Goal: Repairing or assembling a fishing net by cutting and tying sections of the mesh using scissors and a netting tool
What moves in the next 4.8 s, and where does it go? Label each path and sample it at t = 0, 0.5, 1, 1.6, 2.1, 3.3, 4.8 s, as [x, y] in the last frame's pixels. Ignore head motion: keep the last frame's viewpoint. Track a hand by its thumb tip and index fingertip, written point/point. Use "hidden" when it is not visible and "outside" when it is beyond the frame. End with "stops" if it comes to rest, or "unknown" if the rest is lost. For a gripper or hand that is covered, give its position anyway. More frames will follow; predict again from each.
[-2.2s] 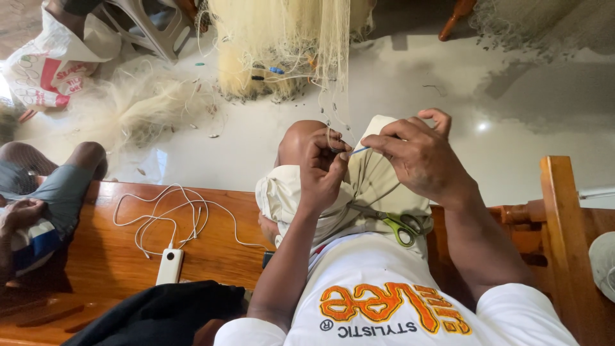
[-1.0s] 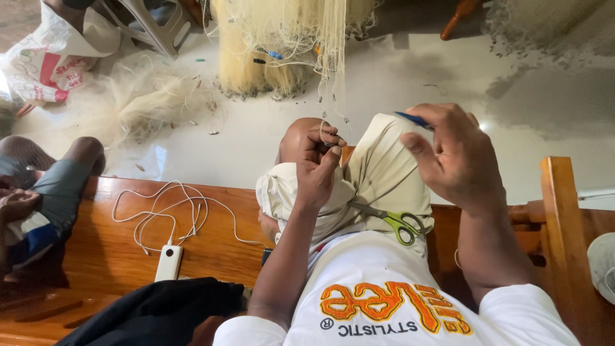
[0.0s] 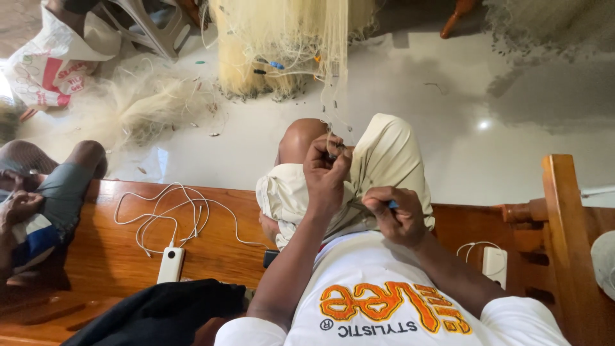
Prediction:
blue netting needle: [392, 205] [366, 184] [355, 137] [356, 132] [348, 147] [382, 188] [345, 156]
left hand: [347, 150]/[333, 155] [340, 150]/[341, 151] [327, 143]/[331, 142] [327, 140]/[330, 136] [335, 140]/[339, 141] [343, 142]/[335, 145] [337, 130]/[341, 126]
right hand: [366, 200]/[363, 201] [371, 180]/[372, 174] [355, 126]/[370, 130] [360, 119]/[371, 126] [352, 133]/[363, 127] [371, 191]/[363, 191] [408, 224]/[400, 206]

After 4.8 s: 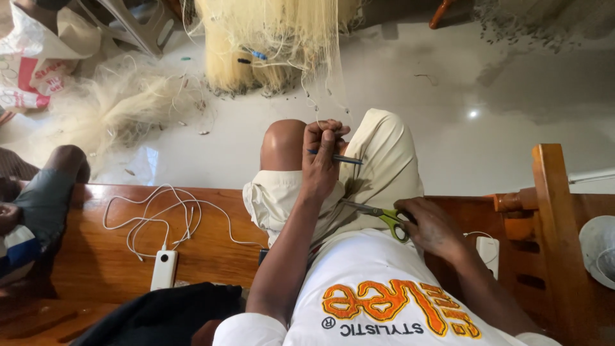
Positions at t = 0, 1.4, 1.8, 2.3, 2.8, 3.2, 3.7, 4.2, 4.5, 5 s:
blue netting needle: [337, 158] [334, 160] [335, 162] [335, 158] [344, 141] [356, 136] [373, 130] [424, 116] [458, 132] [469, 129]
green-handled scissors: [384, 214] [372, 160] [371, 161] [380, 164] [385, 226] stops
pale yellow fishing net with sinkers: [277, 40] [273, 42] [273, 42] [273, 38] [277, 26] [279, 22] [276, 23] [279, 26] stops
left hand: [328, 131]/[332, 127] [326, 135]/[328, 131] [329, 137]/[331, 132] [325, 132]/[327, 129] [330, 105]/[333, 106] [359, 119]/[362, 113] [363, 129]/[352, 114] [377, 147]/[364, 128] [366, 140]/[354, 128] [371, 121]/[371, 121]
right hand: [403, 223]/[395, 205] [380, 183]/[375, 149] [380, 181]/[374, 148] [387, 186]/[382, 158] [396, 230]/[395, 228] [359, 150]/[363, 136] [373, 137]/[376, 129] [431, 112]/[438, 108] [480, 124]/[471, 123] [413, 119]/[383, 129]

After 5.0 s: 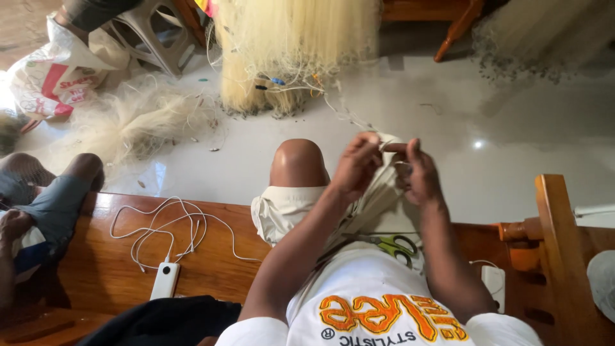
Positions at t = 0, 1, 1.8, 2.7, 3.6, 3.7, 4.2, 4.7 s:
blue netting needle: [468, 150] [488, 146] [477, 140] [475, 170] [539, 164] [540, 164] [405, 167] [438, 156]
pale yellow fishing net with sinkers: [296, 50] [312, 53] [302, 53] [307, 47] [304, 48] stops
left hand: [375, 139]/[375, 139] [314, 107]/[320, 98] [342, 121]/[345, 119] [328, 96]/[348, 84] [319, 115]/[325, 118] [321, 117]/[327, 118] [390, 144]/[392, 140] [384, 144]/[390, 135]
right hand: [415, 139]/[387, 148] [503, 115]/[494, 107] [471, 120]/[452, 127] [491, 145]/[474, 128] [562, 136]/[547, 125] [564, 135]/[548, 127] [424, 141]/[387, 155] [422, 140]/[430, 116]

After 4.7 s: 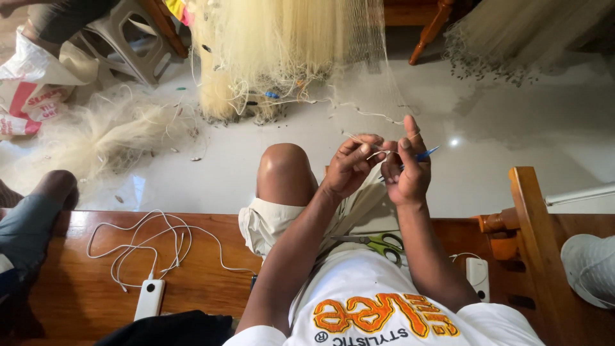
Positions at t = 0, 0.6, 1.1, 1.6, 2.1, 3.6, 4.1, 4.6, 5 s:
blue netting needle: [419, 157] [436, 159] [439, 158] [453, 158] [451, 162] hidden [383, 238] [405, 213] [370, 151]
green-handled scissors: [375, 241] [375, 241] [375, 241] [375, 241] [375, 241] [375, 241] [366, 240] [388, 214] [356, 139]
pale yellow fishing net with sinkers: [283, 52] [287, 53] [289, 57] [291, 60] [293, 54] [266, 39] [265, 45] [259, 51] [257, 47]
left hand: [367, 147]/[373, 138] [331, 129]/[332, 126] [332, 135]/[333, 135] [354, 144]/[350, 128] [346, 139]/[343, 138] [292, 84]/[299, 90] [285, 82]/[304, 71] [280, 83]/[296, 79] [278, 77]/[287, 66]
right hand: [403, 141]/[409, 119] [429, 139]/[446, 118] [442, 134]/[464, 119] [464, 133]/[486, 122] [458, 139]/[478, 122] [363, 190]/[363, 190] [385, 254]/[381, 239] [399, 224]/[391, 208] [366, 156]/[365, 134]

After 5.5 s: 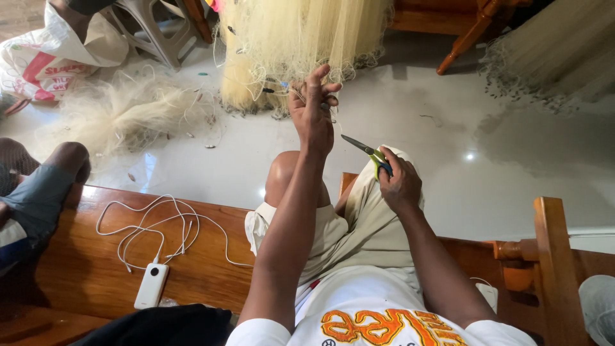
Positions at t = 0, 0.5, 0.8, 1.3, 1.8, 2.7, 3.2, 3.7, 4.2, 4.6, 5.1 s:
blue netting needle: [386, 167] [385, 168] [393, 168] [393, 168] [397, 143] [394, 114] [400, 113] [404, 107] [403, 141] [392, 154] [385, 160]
green-handled scissors: [377, 157] [377, 157] [383, 156] [381, 156] [377, 133] [364, 113] [369, 110] [376, 106] [376, 133] [367, 145] [357, 152]
left hand: [312, 77]/[319, 84] [308, 74]/[318, 68] [306, 72]/[316, 70] [304, 71]/[305, 87] [317, 75]/[303, 100] [319, 83]/[307, 100] [321, 84]/[308, 101] [320, 84]/[304, 105] [303, 83]/[317, 84] [330, 83]/[319, 92] [339, 85]/[326, 91]
right hand: [381, 171]/[381, 147] [384, 171]/[382, 148] [388, 171]/[388, 146] [378, 170]/[388, 148] [379, 148]/[380, 119] [390, 130]/[372, 99] [396, 128]/[378, 98] [402, 122]/[382, 91] [374, 152]/[371, 125] [370, 164]/[358, 143] [364, 172]/[346, 153]

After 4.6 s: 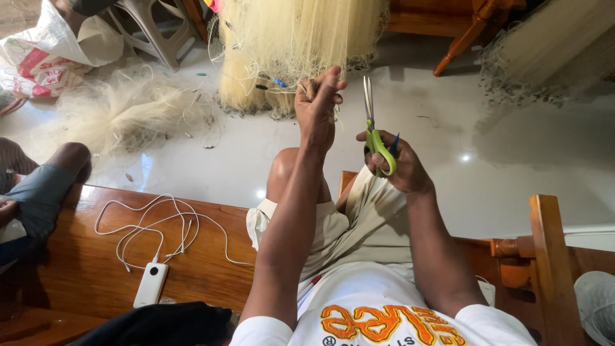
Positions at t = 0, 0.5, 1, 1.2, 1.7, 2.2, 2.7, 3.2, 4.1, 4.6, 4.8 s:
blue netting needle: [394, 146] [387, 152] [389, 152] [392, 151] [393, 147] [393, 140] [392, 137] [402, 138] stops
green-handled scissors: [372, 134] [362, 140] [361, 138] [362, 136] [362, 133] [361, 129] [359, 127] [379, 124] [386, 120] stops
left hand: [334, 76]/[323, 86] [343, 78]/[330, 85] [337, 83]/[324, 97] [335, 84]/[322, 100] [335, 79]/[325, 96] [329, 77]/[323, 94] [330, 77]/[333, 94] [323, 80]/[320, 86] [345, 89]/[328, 97] stops
right hand: [373, 157]/[360, 136] [367, 163]/[349, 145] [367, 158]/[349, 142] [367, 157]/[349, 138] [366, 154]/[352, 137] [365, 148]/[352, 135] [361, 146]/[350, 131] [375, 153]/[376, 119] [382, 139]/[387, 107] [382, 138]/[384, 109] [383, 140]/[384, 112]

